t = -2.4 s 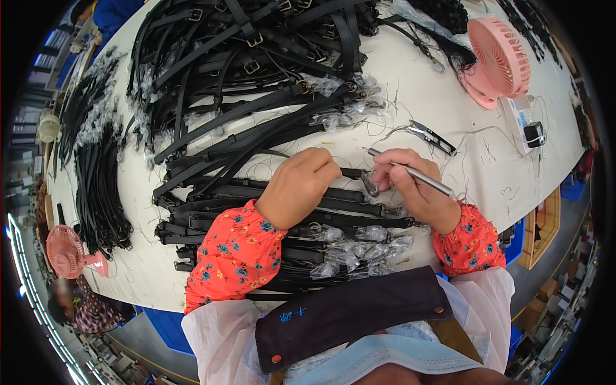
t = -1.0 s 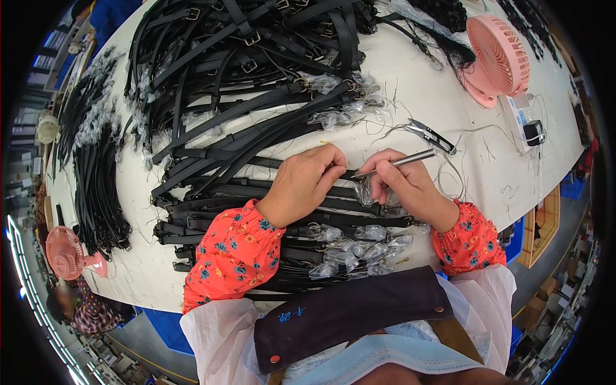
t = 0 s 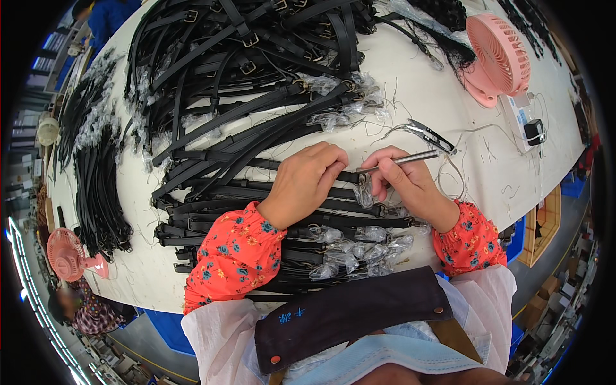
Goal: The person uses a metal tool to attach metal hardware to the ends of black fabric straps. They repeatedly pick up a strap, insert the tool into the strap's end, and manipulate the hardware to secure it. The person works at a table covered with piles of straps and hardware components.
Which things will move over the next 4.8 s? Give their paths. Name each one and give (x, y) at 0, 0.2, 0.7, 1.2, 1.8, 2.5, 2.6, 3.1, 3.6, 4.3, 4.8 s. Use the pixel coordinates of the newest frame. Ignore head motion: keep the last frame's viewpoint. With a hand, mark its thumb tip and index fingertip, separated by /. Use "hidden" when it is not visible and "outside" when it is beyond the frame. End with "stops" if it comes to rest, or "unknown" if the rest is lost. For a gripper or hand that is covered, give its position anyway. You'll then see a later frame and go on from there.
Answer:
silver pen-shaped corded tool: (400, 161) (403, 164) (384, 173) (393, 170) (468, 139) (383, 189) (386, 189) (383, 172) (389, 173) (402, 161) (397, 162)
black strap with metal clasps: (269, 164) (262, 163) (257, 185) (249, 181) (306, 141) (289, 191) (294, 190) hidden hidden hidden hidden
black strap with metal clasps: hidden hidden hidden hidden (239, 163) (226, 169) (230, 164) (259, 174) (257, 170) stops
left hand: (337, 165)/(339, 162) (328, 166)/(334, 151) (339, 179)/(344, 169) (332, 167)/(330, 162) (216, 126)/(218, 132) (292, 166)/(297, 146) (299, 160)/(300, 141) (337, 178)/(339, 164) (321, 178)/(328, 160) (338, 168)/(339, 162) (337, 178)/(337, 173)
right hand: (381, 160)/(364, 168) (385, 162)/(368, 163) (365, 184)/(361, 165) (368, 179)/(372, 164) (439, 146)/(445, 138) (366, 192)/(361, 183) (365, 195)/(361, 187) (368, 184)/(364, 173) (369, 178)/(366, 163) (378, 161)/(364, 165) (374, 163)/(359, 165)

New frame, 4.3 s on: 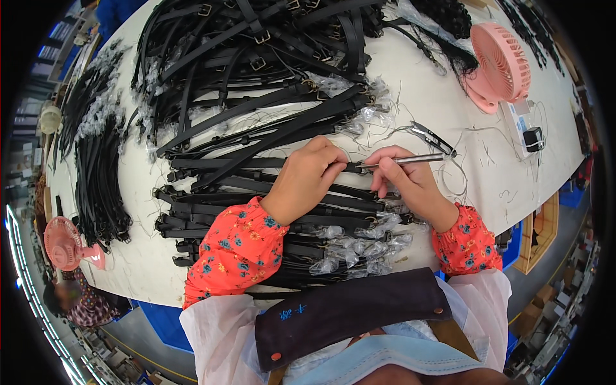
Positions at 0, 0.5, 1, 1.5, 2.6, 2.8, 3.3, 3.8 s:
silver pen-shaped corded tool: (404, 161) (399, 162) (406, 160) (405, 160) (397, 165) (398, 165) (396, 173) (367, 180)
black strap with metal clasps: (266, 163) (267, 162) (268, 163) (269, 162) (269, 163) (270, 163) (253, 162) (243, 168)
left hand: (342, 165)/(343, 160) (340, 175)/(340, 170) (336, 178)/(340, 166) (337, 174)/(337, 169) (338, 170)/(337, 165) (337, 170)/(337, 164) (305, 146)/(306, 149) (306, 144)/(306, 145)
right hand: (382, 160)/(367, 164) (377, 162)/(363, 164) (383, 159)/(368, 161) (383, 159)/(367, 163) (375, 168)/(360, 169) (374, 168)/(360, 170) (373, 178)/(358, 174) (345, 189)/(329, 175)

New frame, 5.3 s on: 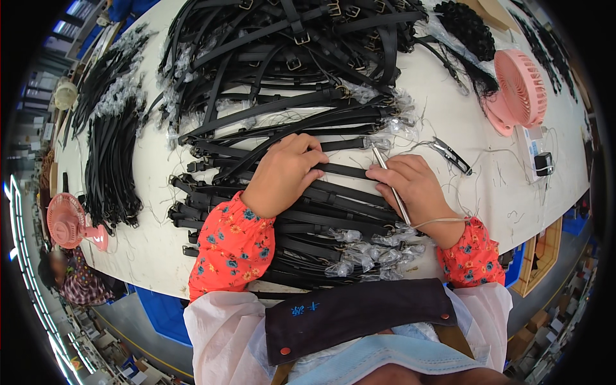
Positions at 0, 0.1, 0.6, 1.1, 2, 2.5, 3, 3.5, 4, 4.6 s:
silver pen-shaped corded tool: (391, 185) (392, 185) (393, 181) (389, 185) (410, 186) (418, 181) (424, 172) (415, 176) (415, 177) (421, 173)
black strap with metal clasps: (262, 161) (261, 160) (272, 157) (265, 164) (279, 164) (284, 165) stops
left hand: (315, 173)/(322, 160) (317, 171)/(321, 163) (329, 166)/(329, 165) (318, 155)/(318, 157) (334, 181)/(340, 175) (357, 186)/(365, 172) (359, 177)/(359, 171) (359, 171)/(357, 165) unknown
right hand: (382, 184)/(373, 172) (384, 185)/(375, 172) (384, 184)/(376, 171) (382, 186)/(373, 174) (399, 188)/(393, 175) (400, 182)/(398, 165) (404, 172)/(389, 174) (393, 177)/(382, 182) (394, 176)/(380, 180) (400, 172)/(386, 178)

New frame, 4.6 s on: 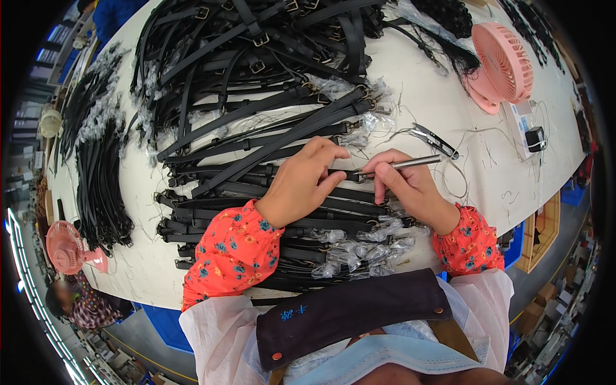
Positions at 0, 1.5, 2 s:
black strap with metal clasps: (264, 170) (265, 171) (279, 241)
left hand: (339, 173)/(343, 158) (338, 167)/(337, 164) (333, 232)/(334, 230)
right hand: (379, 165)/(366, 172) (374, 168)/(361, 175) (390, 164)/(373, 159)

